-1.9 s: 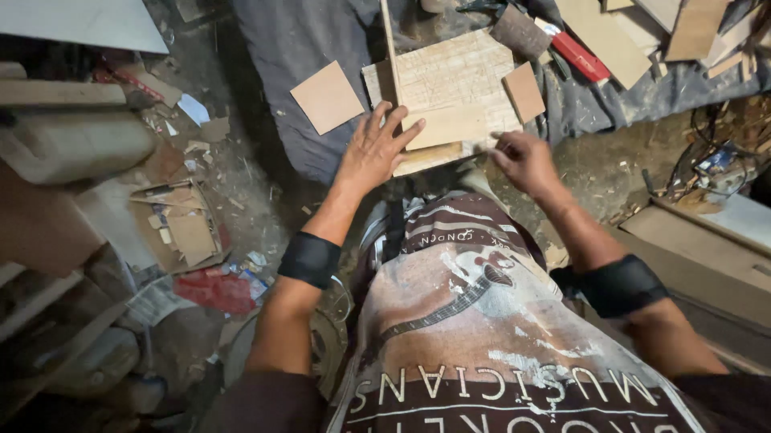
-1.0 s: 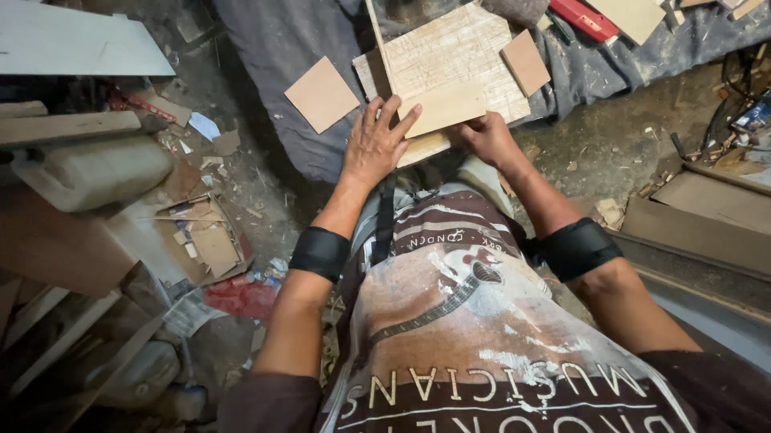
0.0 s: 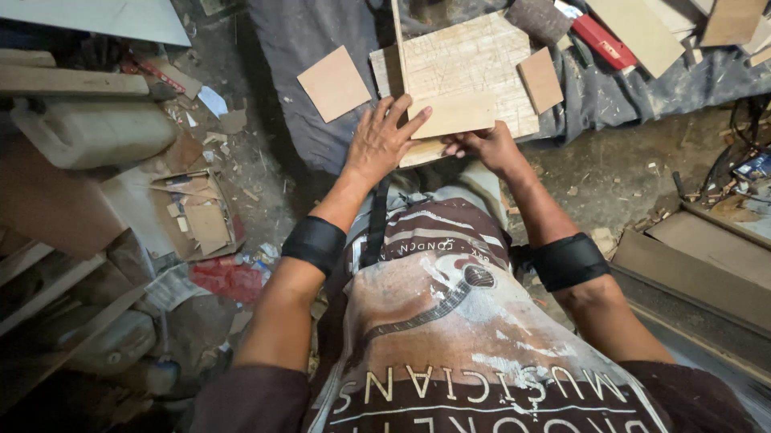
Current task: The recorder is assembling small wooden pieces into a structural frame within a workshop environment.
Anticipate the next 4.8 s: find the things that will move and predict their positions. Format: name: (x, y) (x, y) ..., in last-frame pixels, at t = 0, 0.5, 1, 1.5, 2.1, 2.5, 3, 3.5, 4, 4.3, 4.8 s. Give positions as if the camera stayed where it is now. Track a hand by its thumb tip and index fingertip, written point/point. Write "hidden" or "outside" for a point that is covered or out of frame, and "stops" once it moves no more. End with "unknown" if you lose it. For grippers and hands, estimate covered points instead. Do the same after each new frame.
small glue bottle: (453, 141) (465, 139) (452, 122) (451, 121) (451, 123) (449, 122) (449, 123) (450, 123) (448, 121) (450, 123) (497, 103)
left hand: (415, 145)/(429, 109) (414, 144)/(430, 108) (422, 139)/(438, 108) (423, 151)/(416, 100) (423, 144)/(407, 102) (423, 130)/(414, 116) (425, 129)/(419, 122) (429, 124)/(419, 137) (429, 126)/(416, 108) stops
right hand: (460, 133)/(451, 132) (467, 137)/(464, 126) (459, 141)/(452, 110) (457, 138)/(454, 112) (459, 140)/(455, 115) (457, 137)/(454, 114) (455, 133)/(451, 114) (458, 135)/(450, 108) (458, 136)/(451, 110) (461, 140)/(454, 112) (502, 114)/(502, 94)

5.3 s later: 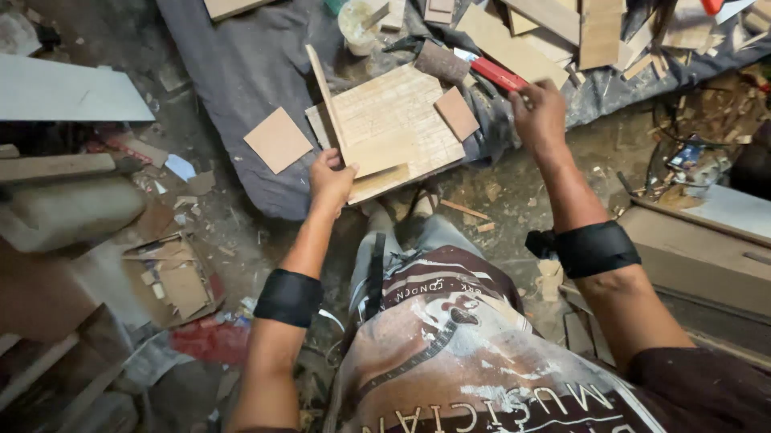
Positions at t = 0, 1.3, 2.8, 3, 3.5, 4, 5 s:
dark green pencil: hidden (498, 73) (444, 150) (442, 161) (442, 169) (519, 95) (453, 96)
small rectangular plywood panel: (378, 154) (415, 128) (425, 122) (425, 120) (427, 123) (424, 125) (434, 126)
left hand: (357, 166)/(342, 153) (406, 141)/(396, 138) (416, 131)/(406, 125) (415, 130)/(405, 124) (415, 131)/(405, 124) (411, 130)/(411, 104) (438, 143)/(434, 130)
right hand: (513, 96)/(518, 92) (513, 82)/(515, 71) (452, 168)/(450, 156) (452, 173)/(448, 165) (453, 179)/(450, 180) (526, 93)/(522, 85) (464, 75)/(446, 78)

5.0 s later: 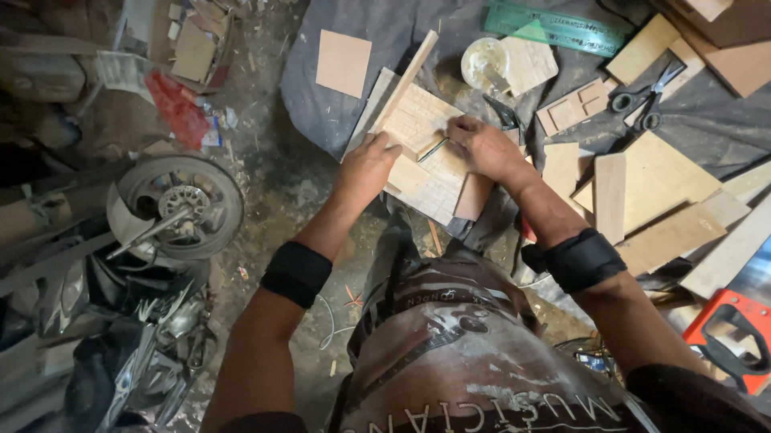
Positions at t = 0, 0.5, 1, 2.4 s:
dark green pencil: (434, 148) (442, 138) (434, 152) (458, 138)
right hand: (455, 146)/(445, 133) (456, 143)/(455, 129) (453, 153)/(442, 135) (475, 151)/(474, 128)

